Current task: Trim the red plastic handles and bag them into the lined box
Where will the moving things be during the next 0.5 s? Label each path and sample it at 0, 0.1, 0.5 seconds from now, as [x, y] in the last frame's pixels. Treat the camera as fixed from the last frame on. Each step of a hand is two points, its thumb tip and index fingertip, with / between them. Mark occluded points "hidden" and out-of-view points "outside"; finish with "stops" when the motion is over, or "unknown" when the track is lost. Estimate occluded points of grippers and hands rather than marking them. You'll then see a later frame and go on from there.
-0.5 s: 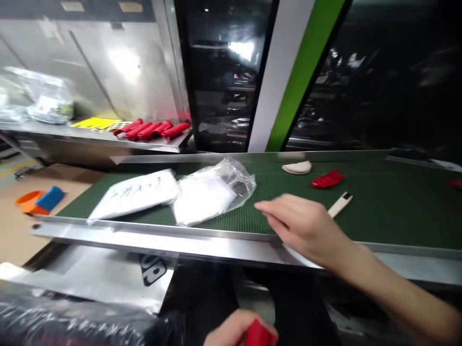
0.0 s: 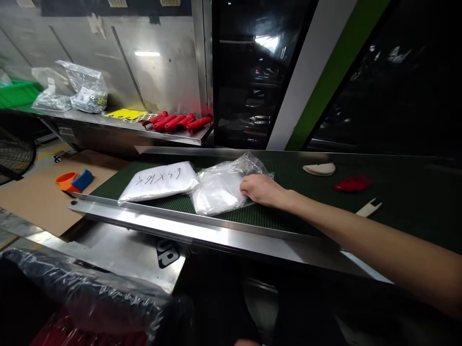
right hand: [240, 196]/[244, 192] [241, 197]/[244, 193] [254, 211]/[257, 215]

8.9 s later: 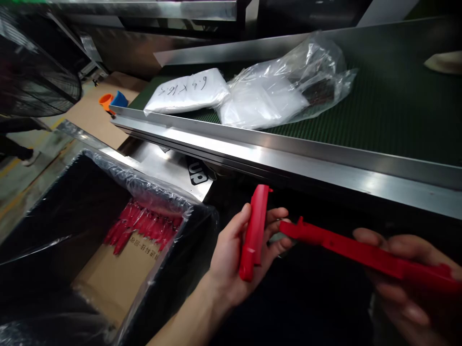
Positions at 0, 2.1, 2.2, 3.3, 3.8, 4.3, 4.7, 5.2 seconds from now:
red plastic handle: [254, 233] [268, 249] [273, 252] [317, 278] [344, 265] [336, 266] [329, 267] [328, 275]
red plastic handle: [365, 255] [454, 191] outside [440, 102] stops
cream-handled trimming knife: outside outside outside hidden hidden hidden hidden [444, 237]
left hand: [249, 205]/[277, 210] [287, 246]/[278, 241] unknown
right hand: [435, 281]/[390, 254] outside unknown

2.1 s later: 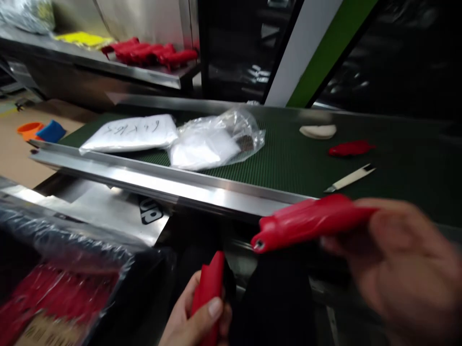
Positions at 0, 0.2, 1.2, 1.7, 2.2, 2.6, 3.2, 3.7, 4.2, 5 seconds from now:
red plastic handle: [209, 296] [212, 299] [243, 320] [263, 297] [256, 301] [250, 304] [248, 314] [244, 322] [229, 311] [219, 310]
red plastic handle: [312, 221] [351, 131] [308, 157] stops
cream-handled trimming knife: [351, 178] [351, 178] [348, 219] [343, 273] [306, 254] [284, 250] [276, 269] [268, 284] [285, 323] hidden
right hand: [368, 205]/[346, 204] [397, 117]/[385, 122] unknown

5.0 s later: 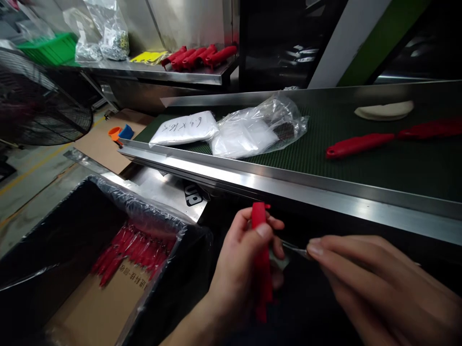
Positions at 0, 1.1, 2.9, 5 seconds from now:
red plastic handle: [261, 261] [273, 279] [271, 315] [340, 114]
cream-handled trimming knife: hidden [314, 244] [339, 226] hidden
left hand: [267, 222]/[271, 220] [290, 272]/[304, 262] [280, 284]/[334, 318] [348, 119]/[337, 115]

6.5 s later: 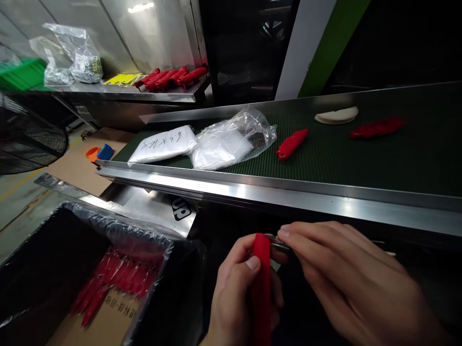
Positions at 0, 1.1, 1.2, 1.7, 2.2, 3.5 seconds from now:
red plastic handle: [261, 286] [252, 280] [252, 280] [248, 266] [246, 263] [258, 300]
cream-handled trimming knife: [289, 241] [298, 286] [298, 287] [298, 307] hidden [305, 257]
left hand: [258, 252]/[276, 249] [242, 237]/[261, 229] [241, 236]/[261, 229] [239, 225]/[258, 222] [240, 224]/[256, 220] [268, 275]/[284, 272]
right hand: [312, 256]/[282, 239] [297, 298]/[266, 284] [297, 301]/[266, 287] [296, 318]/[268, 307] unknown

